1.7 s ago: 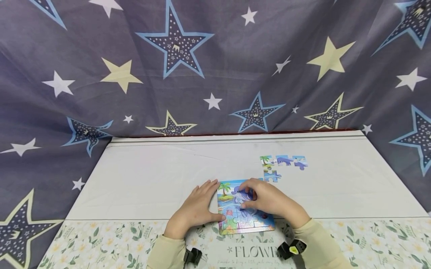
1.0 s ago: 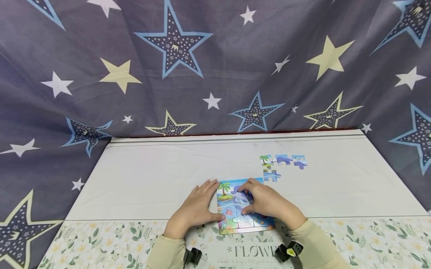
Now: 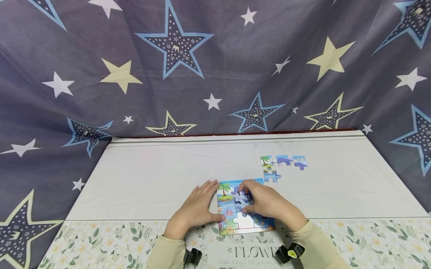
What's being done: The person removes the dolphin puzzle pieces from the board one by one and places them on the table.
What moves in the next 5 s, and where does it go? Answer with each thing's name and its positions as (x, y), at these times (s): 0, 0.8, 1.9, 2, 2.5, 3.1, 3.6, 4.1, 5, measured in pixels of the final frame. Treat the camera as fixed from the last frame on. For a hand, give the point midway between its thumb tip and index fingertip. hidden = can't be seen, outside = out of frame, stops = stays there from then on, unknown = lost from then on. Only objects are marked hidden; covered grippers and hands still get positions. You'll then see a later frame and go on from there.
blue and purple dolphin puzzle piece: (242, 200) (243, 201) (267, 188) (269, 186) (278, 183) (286, 177) (287, 177) (287, 176) hidden
right hand: (235, 200) (238, 195) (262, 176) (264, 175) (273, 171) (282, 166) (283, 166) (284, 167) (270, 171)

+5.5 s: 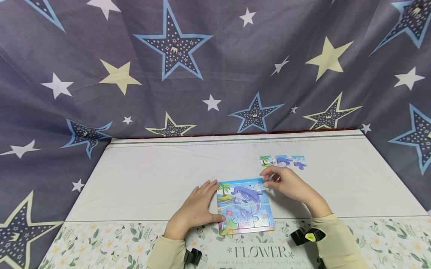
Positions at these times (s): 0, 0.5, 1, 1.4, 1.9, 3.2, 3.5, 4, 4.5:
light blue edge puzzle piece: (258, 204) (258, 204) (258, 204) (256, 203) (255, 202) (254, 200) (254, 201) (256, 196) (265, 186)
right hand: (258, 180) (251, 192) (249, 198) (248, 202) (249, 201) (249, 200) (249, 200) (251, 194) (261, 182)

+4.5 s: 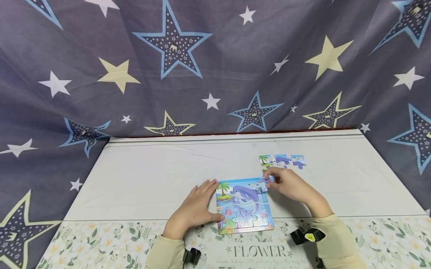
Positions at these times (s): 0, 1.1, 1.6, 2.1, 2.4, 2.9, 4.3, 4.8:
light blue edge puzzle piece: (265, 185) (299, 172) (301, 173) stops
right hand: (260, 182) (292, 163) (298, 168) (300, 170) (300, 170) (293, 167) (245, 183) (232, 195)

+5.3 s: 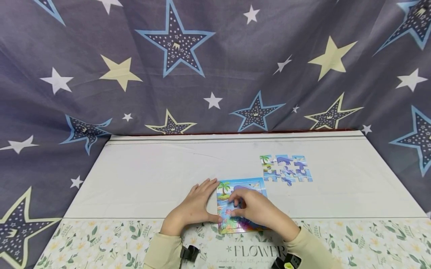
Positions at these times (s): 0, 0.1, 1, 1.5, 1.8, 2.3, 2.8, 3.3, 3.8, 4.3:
corner puzzle piece with red fish and green coral: (230, 218) (230, 218) (229, 218) (228, 217) (229, 218) (230, 218) (235, 213) (248, 201) (262, 190) (274, 184)
right hand: (225, 207) (224, 209) (224, 217) (224, 216) (225, 215) (224, 210) (226, 205) (239, 192) (253, 181) (266, 175)

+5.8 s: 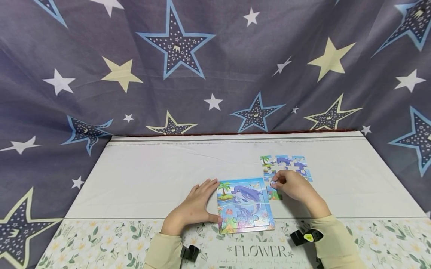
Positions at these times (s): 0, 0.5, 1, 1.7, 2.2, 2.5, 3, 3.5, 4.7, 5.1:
pink and blue edge puzzle piece: (245, 221) (245, 221) (245, 221) (245, 221) (245, 221) (245, 221) (244, 221) (244, 219) (248, 203) (259, 193)
right hand: (267, 184) (265, 181) (257, 185) (246, 195) (239, 206) (238, 213) (239, 218) (238, 218) (244, 201) (255, 189)

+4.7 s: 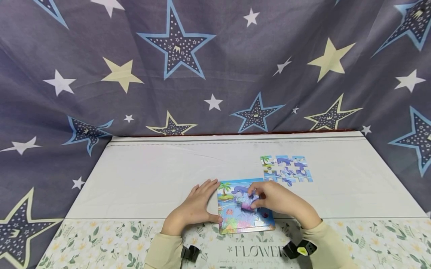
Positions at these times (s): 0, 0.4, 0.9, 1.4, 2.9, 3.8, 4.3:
pink and blue edge puzzle piece: (248, 203) (259, 193) (271, 185) (280, 184) (290, 192) (293, 194) hidden
right hand: (244, 201) (255, 190) (266, 184) (277, 182) (286, 189) (277, 187) (266, 191)

